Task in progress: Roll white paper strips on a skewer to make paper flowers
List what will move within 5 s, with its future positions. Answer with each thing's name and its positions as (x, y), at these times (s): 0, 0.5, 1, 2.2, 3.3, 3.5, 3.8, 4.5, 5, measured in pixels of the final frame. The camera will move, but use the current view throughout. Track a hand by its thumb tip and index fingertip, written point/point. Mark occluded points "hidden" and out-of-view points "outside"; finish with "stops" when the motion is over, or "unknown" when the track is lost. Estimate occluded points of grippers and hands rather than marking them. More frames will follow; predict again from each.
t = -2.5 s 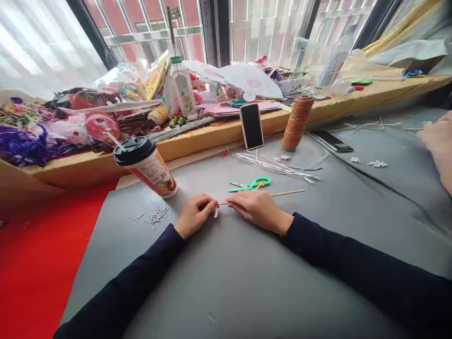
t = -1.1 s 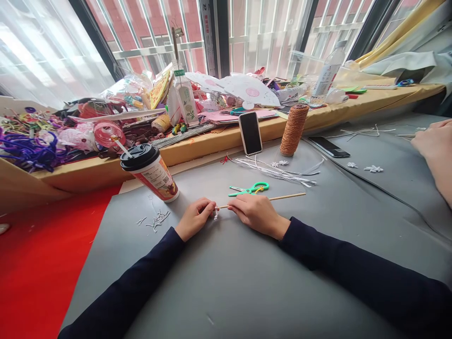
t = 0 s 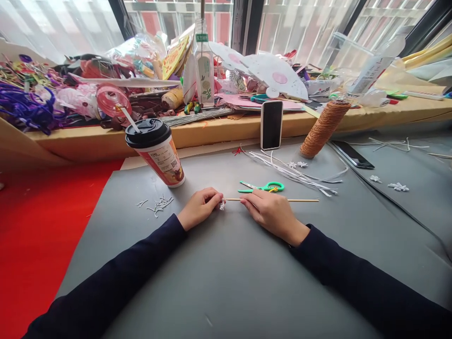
wooden skewer: (270, 200) (276, 202) (283, 204) (282, 191) (271, 187) (274, 193) (283, 196) (277, 198) (278, 196)
white paper flower: (222, 204) (222, 206) (223, 208) (224, 197) (219, 195) (220, 195) (222, 197) (221, 199) (221, 202)
left hand: (223, 195)/(224, 205) (224, 197)/(225, 205) (225, 201)/(225, 205) (226, 193)/(226, 195) (219, 192)/(221, 190) (219, 194)/(222, 190) (221, 196)/(224, 192) (221, 197)/(225, 192) (221, 199)/(223, 198)
right hand: (245, 203)/(245, 200) (246, 203)/(246, 199) (247, 204)/(245, 200) (247, 192)/(245, 192) (249, 190)/(239, 185) (248, 193)/(243, 185) (253, 195)/(248, 193) (251, 196)/(250, 198) (249, 197)/(248, 198)

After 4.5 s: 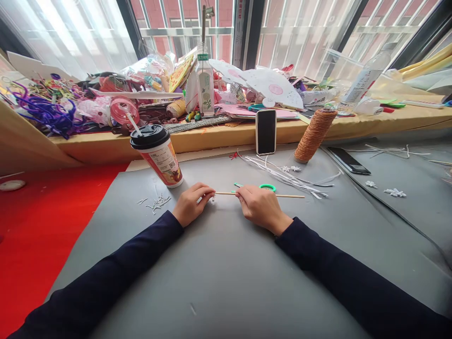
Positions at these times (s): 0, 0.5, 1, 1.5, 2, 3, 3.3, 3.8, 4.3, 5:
wooden skewer: (259, 195) (260, 193) (260, 190) (261, 189) (262, 189) (249, 215) stops
white paper flower: (213, 198) (214, 201) (215, 203) (213, 203) (213, 200) (220, 192) (222, 192) (222, 196) stops
left hand: (212, 196)/(217, 192) (214, 198)/(216, 198) (215, 200)/(216, 200) (213, 200)/(215, 201) (212, 199)/(215, 199) (215, 195)/(218, 190) (218, 196)/(221, 191) (222, 199)/(220, 195) (219, 198)/(222, 191) (219, 199)/(221, 192)
right hand: (240, 196)/(241, 198) (239, 197)/(239, 198) (240, 197)/(238, 196) (240, 197)/(237, 196) (240, 197)/(235, 195) (226, 194)/(221, 194) (229, 192)/(225, 192) (225, 197)/(226, 199) (228, 195)/(225, 196) (229, 199)/(225, 191)

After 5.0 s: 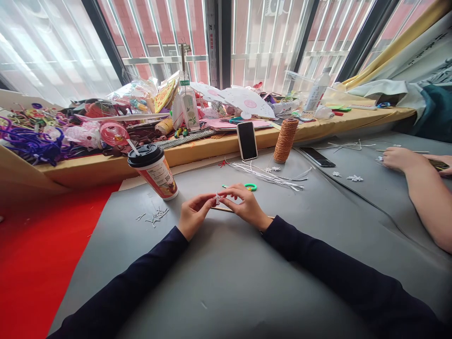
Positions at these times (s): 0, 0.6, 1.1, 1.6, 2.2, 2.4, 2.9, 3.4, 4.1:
right hand: (223, 200)/(219, 195) (223, 200)/(219, 197) (223, 207)/(222, 203) (221, 204)/(222, 202) (222, 200)/(220, 195) (220, 207)/(217, 196) (220, 206)/(216, 190) (221, 204)/(218, 196) (223, 202)/(218, 196)

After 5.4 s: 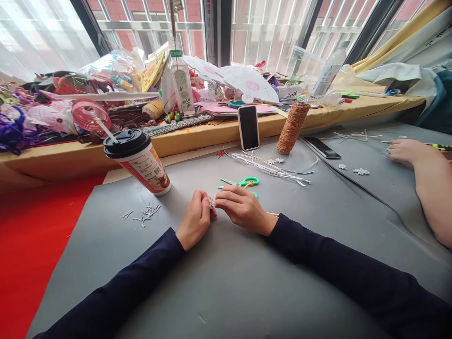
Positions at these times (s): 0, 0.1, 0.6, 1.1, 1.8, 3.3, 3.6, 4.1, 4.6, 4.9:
wooden skewer: (244, 211) (244, 211) (244, 211) (244, 211) (256, 172) (267, 200) (267, 204) (270, 209) (264, 208) (270, 204)
white paper flower: (213, 202) (212, 203) (215, 200) (213, 197) (206, 196) (204, 189) stops
left hand: (210, 197)/(211, 203) (209, 196)/(210, 202) (214, 200)/(210, 198) (213, 201)/(208, 192) (209, 196)/(207, 192) (208, 189)/(209, 191) (209, 192)/(209, 192) (209, 193)/(210, 193) (205, 191)/(208, 189) (207, 191)/(210, 189)
right hand: (221, 205)/(214, 207) (222, 206)/(214, 207) (223, 199)/(219, 199) (224, 199)/(218, 190) (255, 170)/(247, 156) (216, 188)/(217, 190) (215, 187)/(216, 190) (215, 189)/(216, 192) (211, 195)/(215, 194) (212, 193)/(215, 194)

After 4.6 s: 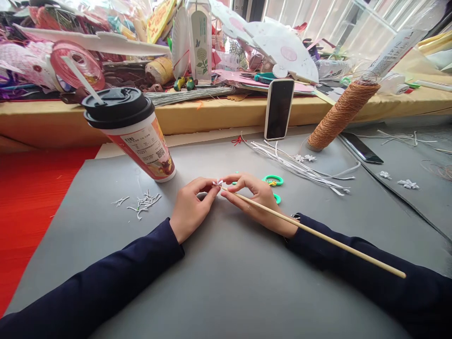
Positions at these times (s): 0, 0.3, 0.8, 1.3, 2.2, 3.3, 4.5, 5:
wooden skewer: (307, 229) (318, 225) (320, 239) (308, 232) (312, 231) (289, 279) (310, 282) (337, 257)
right hand: (228, 195)/(234, 194) (229, 193)/(232, 193) (230, 191)/(234, 193) (229, 192)/(232, 192) (230, 193)/(233, 193) (229, 204)/(226, 205) (233, 197)/(224, 195) (232, 198)/(231, 195)

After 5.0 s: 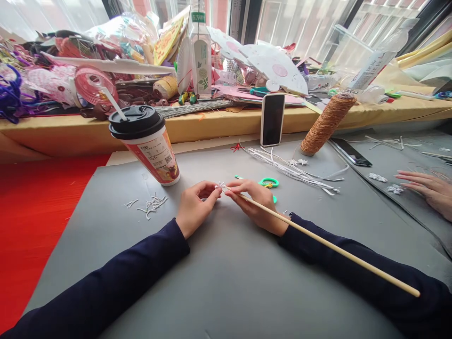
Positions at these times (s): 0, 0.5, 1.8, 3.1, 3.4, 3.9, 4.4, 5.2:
wooden skewer: (318, 239) (313, 237) (313, 218) (313, 214) (308, 217) (306, 231) (313, 211) (269, 254)
right hand: (232, 197)/(231, 194) (231, 196)/(232, 193) (233, 192)/(234, 189) (232, 188)/(233, 185) (230, 192)/(232, 191) (232, 197)/(228, 196) (236, 188)/(238, 185) (227, 191)/(236, 192)

